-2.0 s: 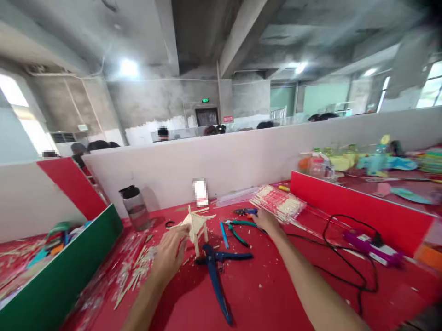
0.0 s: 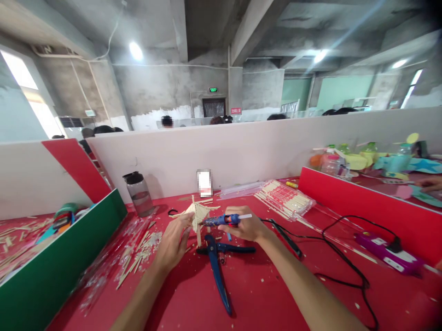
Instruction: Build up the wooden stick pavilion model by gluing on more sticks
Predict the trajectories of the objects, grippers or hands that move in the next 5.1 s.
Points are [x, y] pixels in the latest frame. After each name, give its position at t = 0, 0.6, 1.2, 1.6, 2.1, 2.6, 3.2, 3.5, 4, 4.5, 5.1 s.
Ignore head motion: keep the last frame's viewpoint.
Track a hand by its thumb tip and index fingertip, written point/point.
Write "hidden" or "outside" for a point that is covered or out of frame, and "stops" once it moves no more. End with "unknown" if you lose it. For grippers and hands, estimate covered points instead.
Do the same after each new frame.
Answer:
right hand: [219, 227]/[233, 227] [218, 225]/[233, 226] [219, 229]/[230, 227] [218, 225]/[234, 226] [220, 226]/[234, 226] [220, 228]/[233, 225] [218, 228]/[230, 226] [219, 226]/[228, 224] [219, 225]/[230, 221] [220, 224]/[228, 221] [220, 218]/[230, 220]

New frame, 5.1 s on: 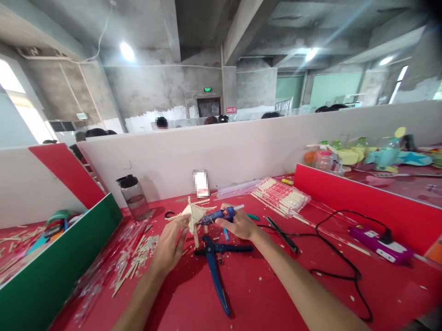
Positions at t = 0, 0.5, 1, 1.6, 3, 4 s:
blue hot glue gun: [223, 215] [223, 215] [225, 215] [224, 216] [225, 214] [246, 192]
right hand: [215, 219]/[226, 220] [216, 220]/[227, 222] [217, 221]/[226, 219] [216, 222]/[227, 219] [219, 220]/[231, 221] [252, 196]/[240, 207]

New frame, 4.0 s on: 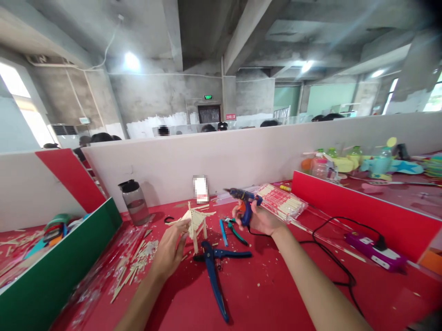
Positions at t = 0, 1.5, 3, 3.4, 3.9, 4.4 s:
blue hot glue gun: [244, 198] [243, 209] stops
right hand: [251, 202]/[239, 213] [245, 214]/[248, 209] [196, 233]/[194, 234] stops

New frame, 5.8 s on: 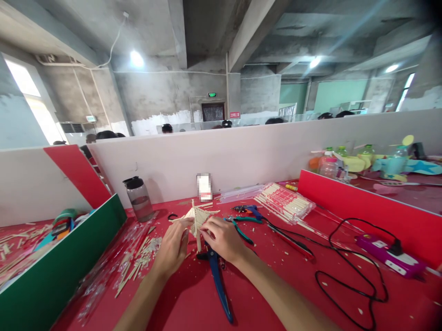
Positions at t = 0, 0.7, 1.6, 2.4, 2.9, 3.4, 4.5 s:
left hand: [187, 233]/[194, 226] [188, 233]/[195, 228] [188, 233]/[195, 229] [187, 225]/[190, 241] [188, 221]/[190, 234] [190, 227]/[190, 230] [191, 224]/[196, 223]
right hand: [202, 232]/[201, 233] [201, 230]/[200, 233] [203, 231]/[202, 228] [208, 230]/[204, 222] [209, 233]/[201, 211] [208, 234]/[199, 218] [197, 238]/[196, 222]

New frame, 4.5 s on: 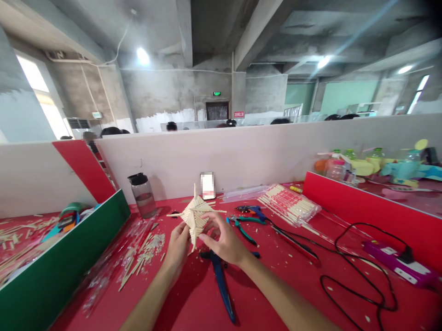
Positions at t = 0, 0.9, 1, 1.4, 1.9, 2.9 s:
left hand: [195, 222]/[199, 221] [196, 223]/[198, 227] [196, 223]/[198, 227] [197, 223]/[197, 230] [196, 223]/[197, 230] [189, 223]/[188, 232]
right hand: [201, 236]/[200, 220] [205, 231]/[208, 216] [204, 230]/[208, 216] [206, 230]/[210, 217] [205, 229]/[209, 216] [207, 227]/[206, 215]

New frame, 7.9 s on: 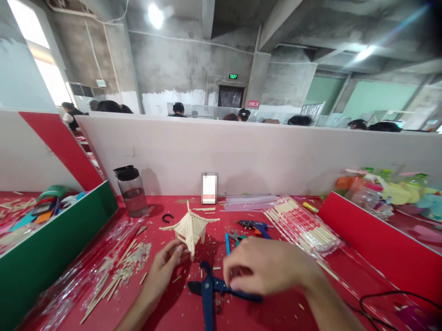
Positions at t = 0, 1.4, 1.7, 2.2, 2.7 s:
left hand: [186, 247]/[186, 247] [187, 248]/[187, 248] [191, 253]/[192, 250] [194, 256]/[192, 251] [195, 256]/[196, 256]
right hand: [235, 290]/[230, 284] [202, 244]/[203, 244] [201, 248]/[204, 248] [199, 248]/[205, 249] [197, 251]/[202, 253]

